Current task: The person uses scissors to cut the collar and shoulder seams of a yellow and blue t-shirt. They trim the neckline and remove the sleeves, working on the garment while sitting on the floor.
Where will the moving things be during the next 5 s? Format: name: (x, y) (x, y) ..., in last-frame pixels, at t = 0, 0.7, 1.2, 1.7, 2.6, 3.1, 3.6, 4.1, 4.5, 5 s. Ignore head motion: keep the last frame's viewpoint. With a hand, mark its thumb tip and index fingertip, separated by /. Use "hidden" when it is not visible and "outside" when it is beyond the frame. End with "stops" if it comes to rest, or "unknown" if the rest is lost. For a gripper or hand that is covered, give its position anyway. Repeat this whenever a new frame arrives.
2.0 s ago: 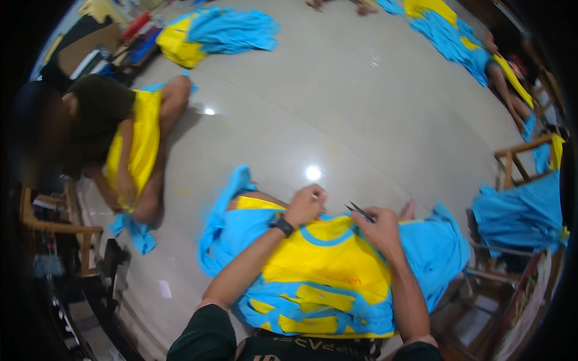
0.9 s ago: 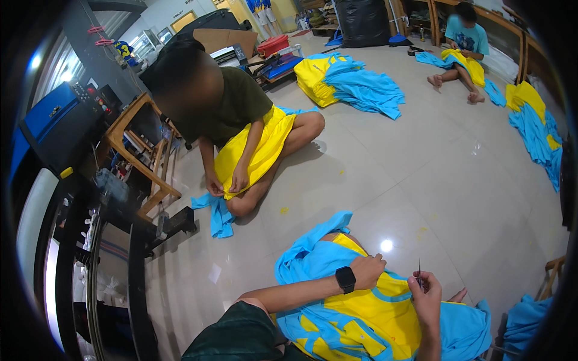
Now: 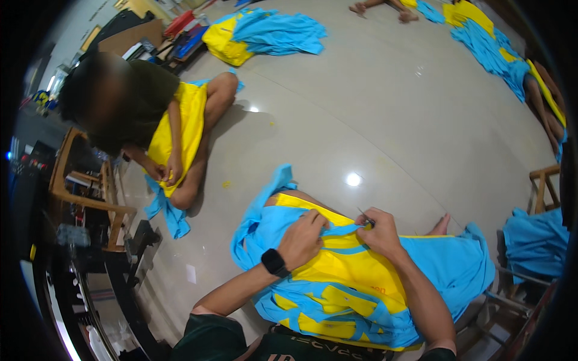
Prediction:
small thread-snip scissors: (367, 219) (369, 213) (367, 212) (384, 214) (375, 355) (381, 257) (343, 224) (338, 239) (315, 247) (326, 245)
yellow and blue t-shirt: (341, 264) (349, 268) (349, 267) (352, 264) (350, 290) (336, 264) (337, 265) (339, 269) stops
left hand: (319, 239)/(326, 226) (309, 244)/(318, 219) (306, 249)/(317, 226) (304, 246)/(315, 227) (309, 303)/(308, 297) (276, 226)/(267, 222) (297, 237)/(295, 225) (299, 239)/(291, 230) (292, 222)/(292, 222) (301, 246)/(305, 239)
right hand: (360, 230)/(359, 222) (355, 220)/(352, 217) (354, 216)/(351, 216) (382, 232)/(386, 220) outside (353, 273)/(355, 272) (326, 228)/(325, 233) (317, 240)/(317, 232) (300, 255)/(302, 251) (309, 249)/(307, 248)

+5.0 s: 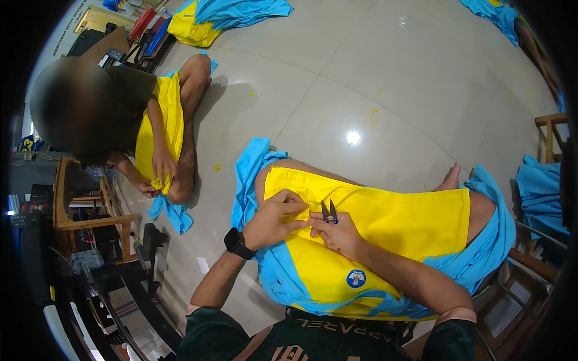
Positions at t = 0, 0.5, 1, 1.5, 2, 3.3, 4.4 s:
left hand: (302, 220)/(305, 210) (301, 211)/(300, 209) (302, 200)/(299, 203) (304, 202)/(301, 201) (306, 202)/(301, 202) (305, 199)/(300, 201) (323, 113)/(323, 106)
right hand: (312, 221)/(310, 219) (312, 222)/(310, 221) (314, 216)/(318, 212) (322, 231)/(325, 217) (316, 230)/(319, 217) (319, 231)/(321, 220) (321, 235)/(328, 224)

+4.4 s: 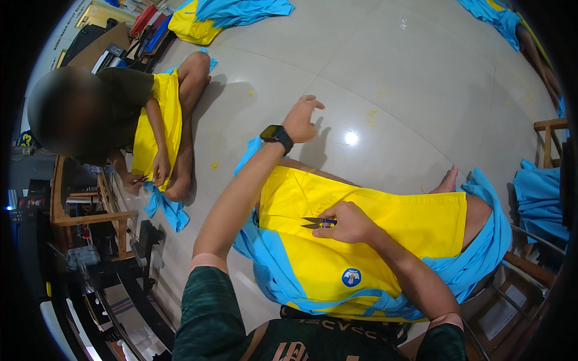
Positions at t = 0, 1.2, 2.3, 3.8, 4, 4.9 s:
small thread-snip scissors: (320, 223) (321, 196) (324, 192) stops
left hand: (321, 113)/(322, 107) (284, 195)/(283, 191) (292, 207)/(288, 198) (292, 191)/(291, 191) (278, 186)/(280, 187) (283, 189)/(281, 187)
right hand: (317, 235)/(324, 224) (305, 206)/(307, 200) (307, 204)/(308, 199) (309, 201)/(308, 196) (310, 201)/(309, 197) (311, 202)/(313, 199)

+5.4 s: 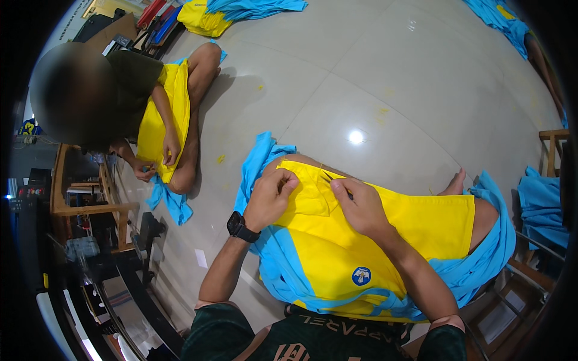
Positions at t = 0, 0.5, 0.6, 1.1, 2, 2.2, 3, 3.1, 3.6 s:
small thread-snip scissors: (335, 181) (325, 195) (326, 195) (331, 190) (327, 205) (327, 205) (327, 203) (327, 199) (325, 197)
left hand: (295, 181)/(292, 180) (295, 181)/(293, 181) (296, 183)/(293, 182) (295, 196)/(294, 193) (296, 182)/(294, 181) (297, 177)/(294, 176) (295, 188)/(301, 183) stops
right hand: (328, 188)/(333, 185) (317, 201)/(324, 193) (318, 200)/(324, 194) (320, 197)/(329, 188) (319, 211)/(326, 202) (319, 211)/(326, 202) (319, 209)/(325, 198) (318, 206)/(325, 196) (315, 200)/(322, 194)

